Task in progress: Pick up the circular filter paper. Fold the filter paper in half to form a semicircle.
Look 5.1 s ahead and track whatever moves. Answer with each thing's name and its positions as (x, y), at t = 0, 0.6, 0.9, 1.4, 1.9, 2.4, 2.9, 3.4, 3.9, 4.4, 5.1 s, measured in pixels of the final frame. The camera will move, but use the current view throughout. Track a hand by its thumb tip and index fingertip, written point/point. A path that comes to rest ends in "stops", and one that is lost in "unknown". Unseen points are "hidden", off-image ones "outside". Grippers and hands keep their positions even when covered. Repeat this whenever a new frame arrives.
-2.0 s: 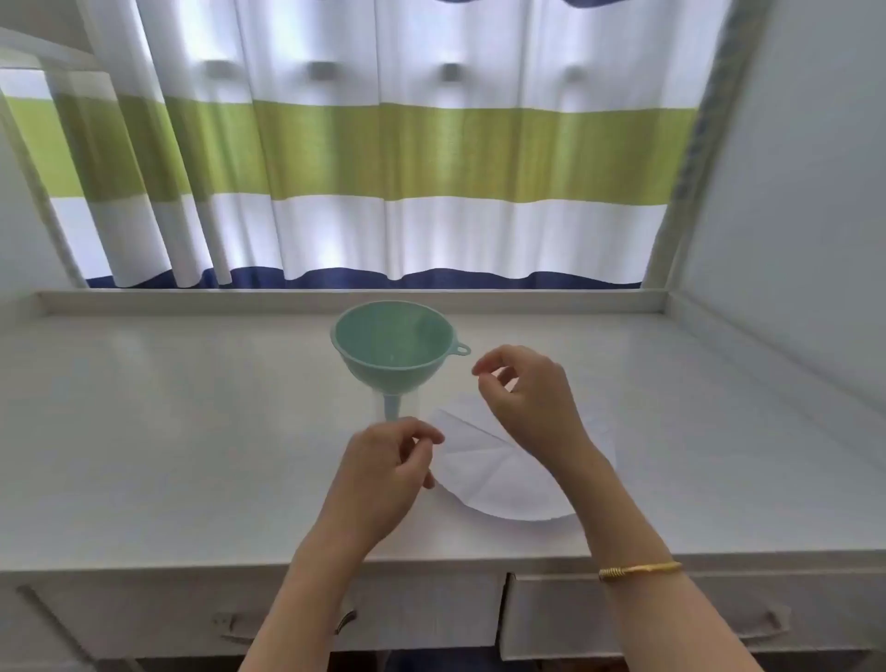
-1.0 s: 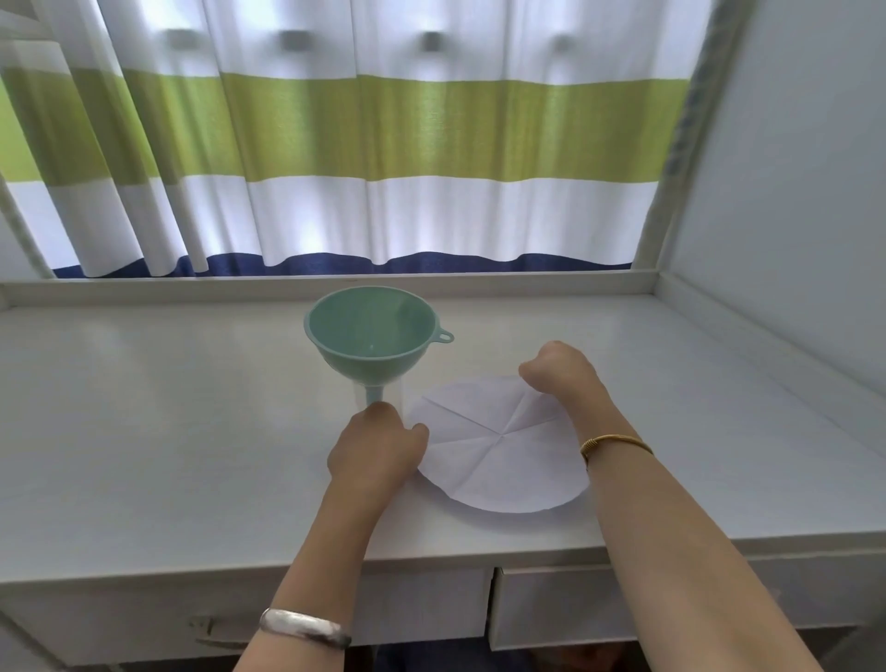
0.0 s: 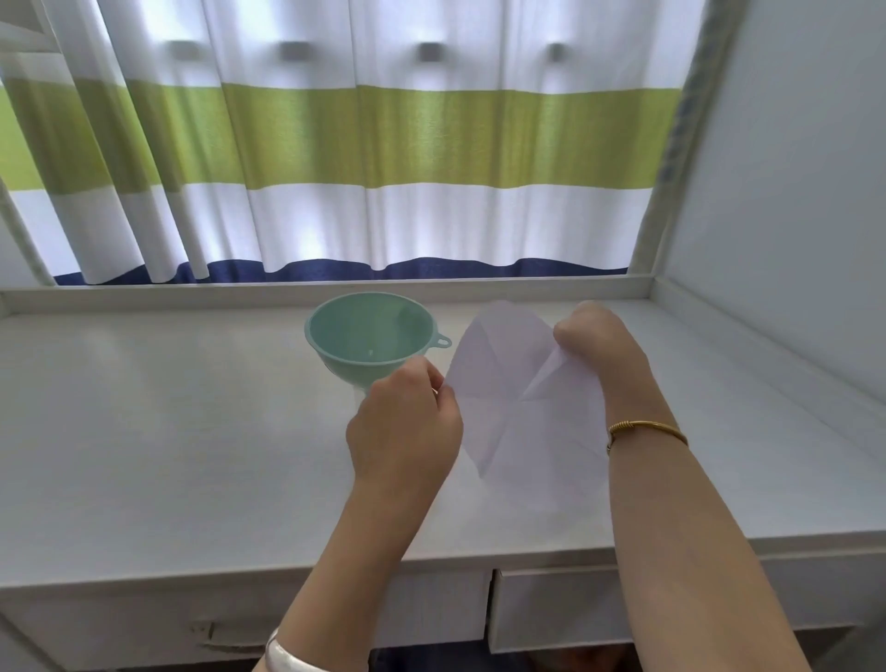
white circular filter paper: (526, 400) (444, 337) (405, 319) (377, 308) (374, 293) (380, 291) (375, 266) (370, 306) (369, 330) (366, 343) (382, 361)
left hand: (440, 373)/(442, 379) (339, 331)/(348, 348) (307, 291)/(309, 325) (264, 280)/(260, 347) (274, 269)/(292, 307) (292, 270)/(319, 315) (358, 274)/(365, 231) (323, 275)/(376, 264) (320, 304)/(362, 301) (369, 279)/(351, 285) (354, 275)/(363, 300)
right hand: (569, 333)/(566, 342) (493, 236)/(489, 243) (478, 217)/(471, 228) (455, 261)/(450, 257) (455, 256)/(443, 250) (470, 251)/(430, 230) (389, 235)/(394, 205) (424, 233)/(390, 225) (404, 258)/(398, 290) (402, 269)/(404, 304) (422, 233)/(419, 275)

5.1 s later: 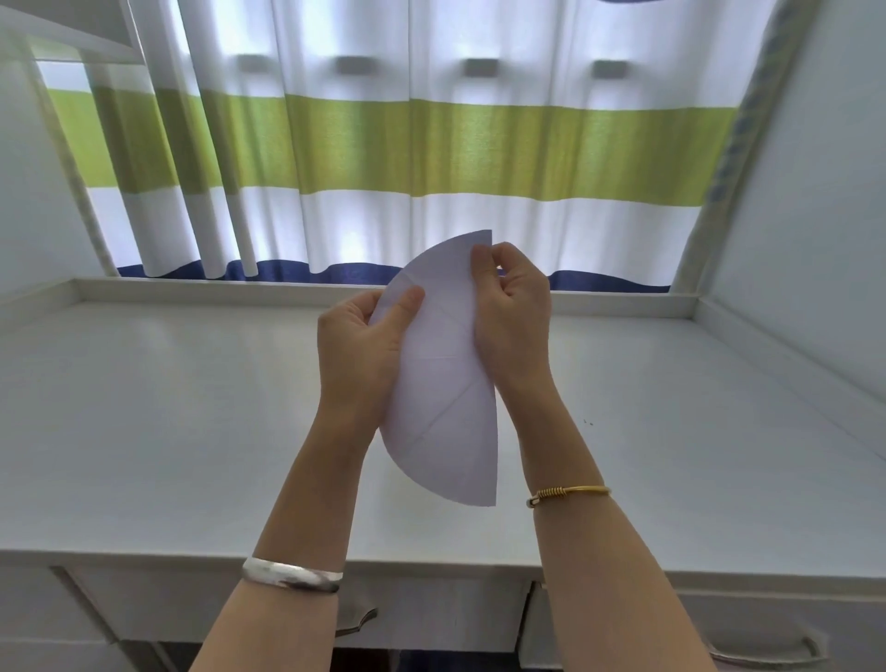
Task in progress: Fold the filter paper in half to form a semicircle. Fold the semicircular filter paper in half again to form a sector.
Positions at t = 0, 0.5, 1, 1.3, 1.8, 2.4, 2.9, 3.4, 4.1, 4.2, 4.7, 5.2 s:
white circular filter paper: (442, 366) (429, 344) (426, 333) (426, 330) (439, 354) (441, 362) (444, 377) (451, 402) (443, 392) (440, 390) (445, 391) (448, 390)
left hand: (416, 282)/(421, 306) (385, 286)/(384, 339) (381, 275)/(385, 329) (384, 285)/(399, 312) (404, 323)/(412, 336) (384, 369)/(400, 381) (385, 361)/(420, 352) (372, 372)/(421, 359) (371, 378)/(414, 378) (359, 363)/(406, 352) (432, 311)/(426, 322) (435, 320)/(437, 330)
right hand: (482, 244)/(477, 285) (464, 273)/(456, 310) (450, 301)/(445, 306) (454, 300)/(447, 306) (464, 326)/(460, 335) (479, 367)/(458, 364) (483, 355)/(462, 345) (486, 359)/(470, 360) (473, 355)/(456, 334) (472, 349)/(457, 334) (461, 339)/(452, 333) (468, 322)/(459, 337)

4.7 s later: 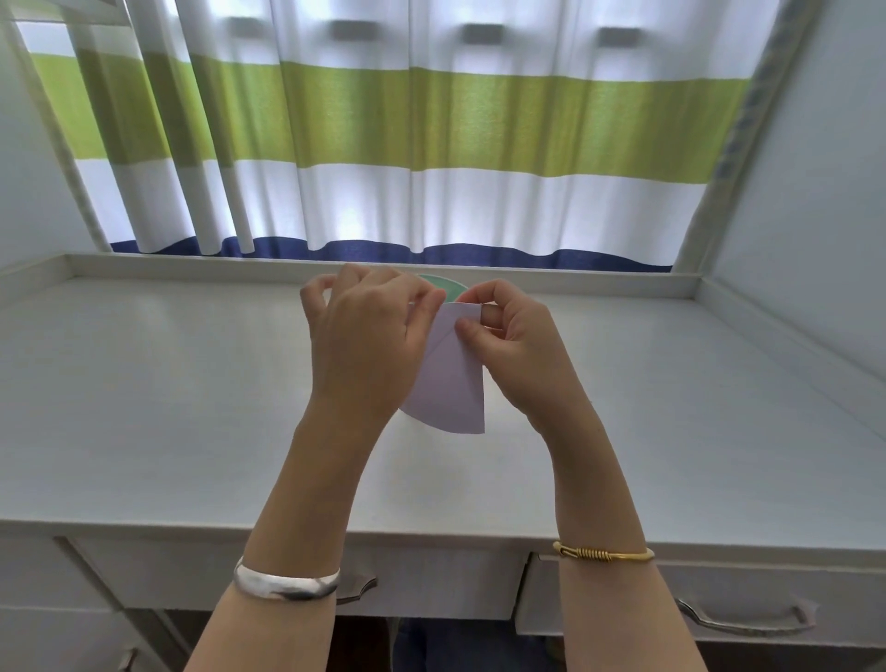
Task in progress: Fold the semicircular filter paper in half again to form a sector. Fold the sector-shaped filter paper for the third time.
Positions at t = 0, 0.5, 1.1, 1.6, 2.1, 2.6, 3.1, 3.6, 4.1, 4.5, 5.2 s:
white circular filter paper: (446, 366) (448, 364) (452, 338) (450, 322) (445, 325) (443, 326) (446, 324) (456, 329) (471, 344) (473, 350) (484, 345)
left hand: (433, 283)/(427, 295) (435, 293)/(437, 303) (412, 282)/(387, 260) (435, 325)/(441, 333) (427, 328)/(435, 323) (423, 331)/(434, 321) (416, 334)/(427, 298) (415, 332)/(434, 303) (409, 354)/(459, 355) (407, 359)/(458, 360) (438, 371)/(464, 371)
right hand: (462, 314)/(453, 306) (469, 296)/(460, 311) (499, 277)/(492, 297) (503, 263)/(496, 282) (486, 284)/(483, 276) (480, 290)/(482, 279) (506, 292)/(484, 286) (508, 287)/(495, 282) (514, 296)/(493, 295) (523, 296)/(495, 300) (499, 274)/(487, 275)

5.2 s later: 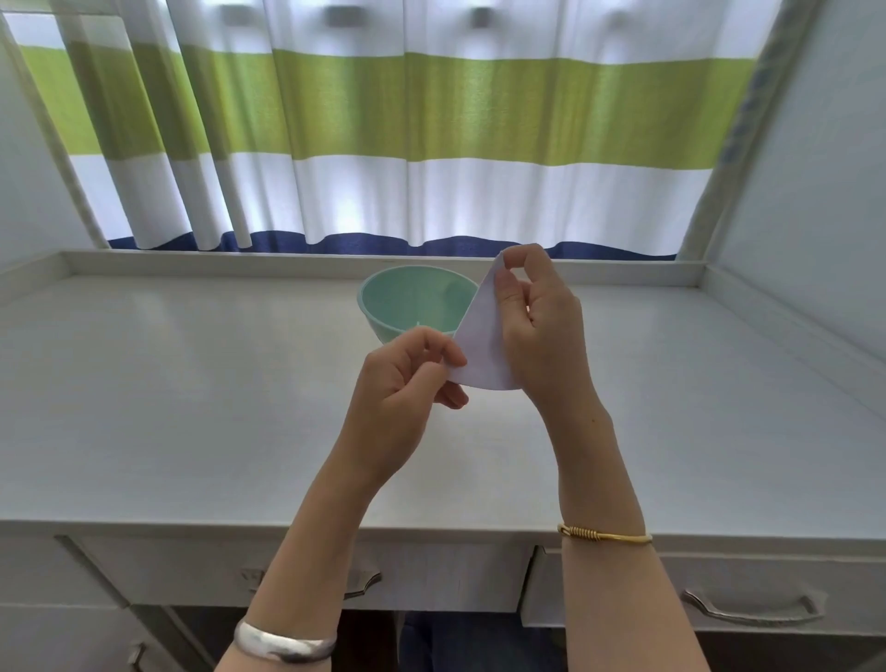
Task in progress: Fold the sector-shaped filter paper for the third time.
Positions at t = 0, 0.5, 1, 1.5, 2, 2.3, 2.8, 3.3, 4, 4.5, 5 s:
white circular filter paper: (486, 337) (461, 363) (457, 353) (459, 342) (455, 335) (461, 336) (456, 333) (466, 324) (476, 327) (440, 308) (430, 315)
left hand: (439, 364)/(466, 363) (444, 281)/(458, 307) (435, 273)/(441, 305) (442, 280)/(447, 311) (428, 271)/(443, 304) (434, 275)/(448, 304) (427, 271)/(444, 302) (513, 364)/(456, 265) (451, 335)/(472, 291) (436, 323)/(445, 337) (432, 326)/(445, 327)
right hand: (500, 264)/(489, 265) (453, 283)/(444, 286) (455, 294)/(463, 345) (461, 282)/(453, 324) (464, 298)/(470, 348) (475, 313)/(471, 353) (478, 345)/(486, 380) (481, 329)/(501, 368) (476, 330)/(492, 369) (479, 330)/(502, 366) (477, 331)/(503, 370)

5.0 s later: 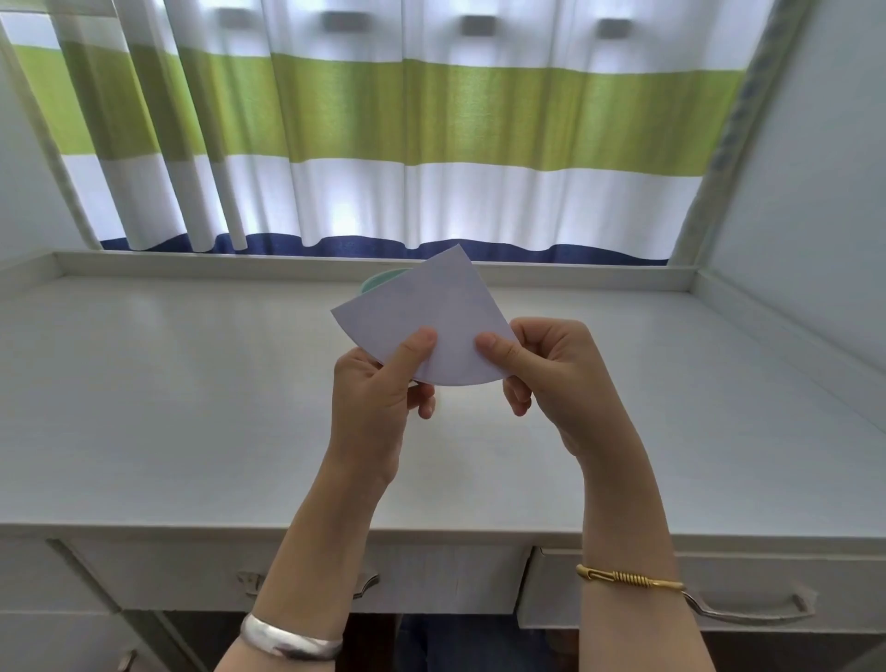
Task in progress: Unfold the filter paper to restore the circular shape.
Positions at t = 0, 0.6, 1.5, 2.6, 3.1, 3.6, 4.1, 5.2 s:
white circular filter paper: (431, 317) (445, 305) (445, 323) (443, 329) (426, 317) (419, 349) (418, 349) (405, 342)
left hand: (432, 328)/(446, 329) (403, 319)/(431, 333) (383, 342)/(362, 285) (427, 340)/(444, 333) (337, 322)/(376, 315) (312, 319)/(345, 353) (316, 316)/(347, 364) (378, 308)/(380, 301)
right hand: (477, 333)/(503, 371) (491, 317)/(511, 362) (500, 328)/(495, 352) (479, 315)/(496, 354) (521, 299)/(524, 305) (520, 312)/(533, 331) (553, 297)/(532, 335) (386, 386)/(407, 278)

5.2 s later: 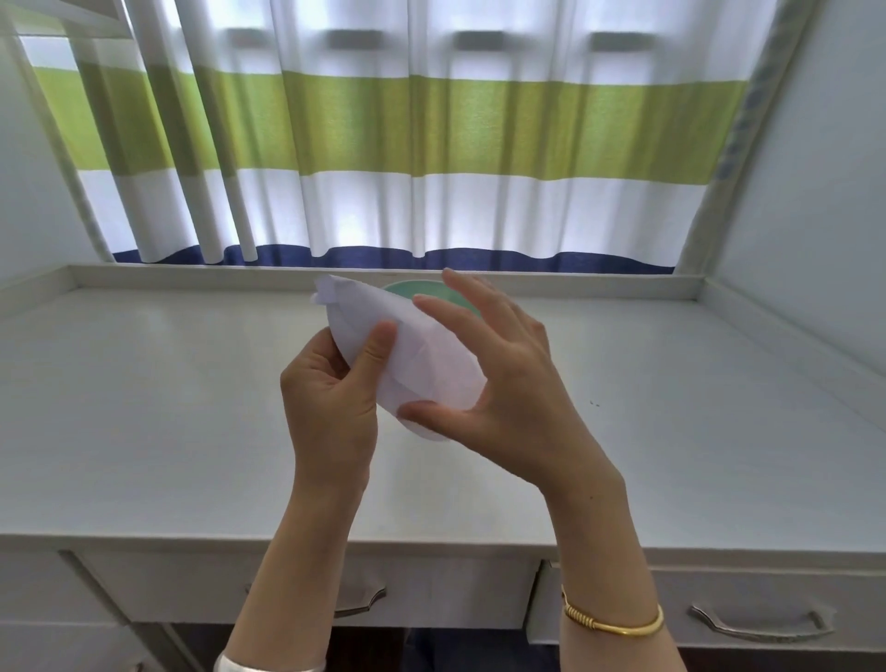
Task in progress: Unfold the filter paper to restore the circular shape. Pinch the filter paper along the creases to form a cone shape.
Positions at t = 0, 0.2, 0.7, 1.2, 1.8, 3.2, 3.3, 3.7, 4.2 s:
white circular filter paper: (413, 355) (412, 362) (447, 311) (470, 332) (480, 409) (480, 396) (478, 397) (475, 396) (474, 386)
left hand: (386, 321)/(388, 314) (388, 320)/(384, 310) (391, 325)/(394, 326) (386, 333)/(387, 347) (408, 367)/(407, 367) (427, 395)/(417, 371) (426, 395)/(415, 371) (431, 399)/(410, 368) (423, 429)/(421, 396)
right hand: (393, 398)/(414, 291) (417, 364)/(422, 297) (543, 282)/(540, 337) (568, 295)/(586, 351) (546, 342)/(544, 354) (537, 337)/(537, 344) (538, 336)/(538, 343) (541, 337)/(540, 348) (543, 331)/(544, 344)

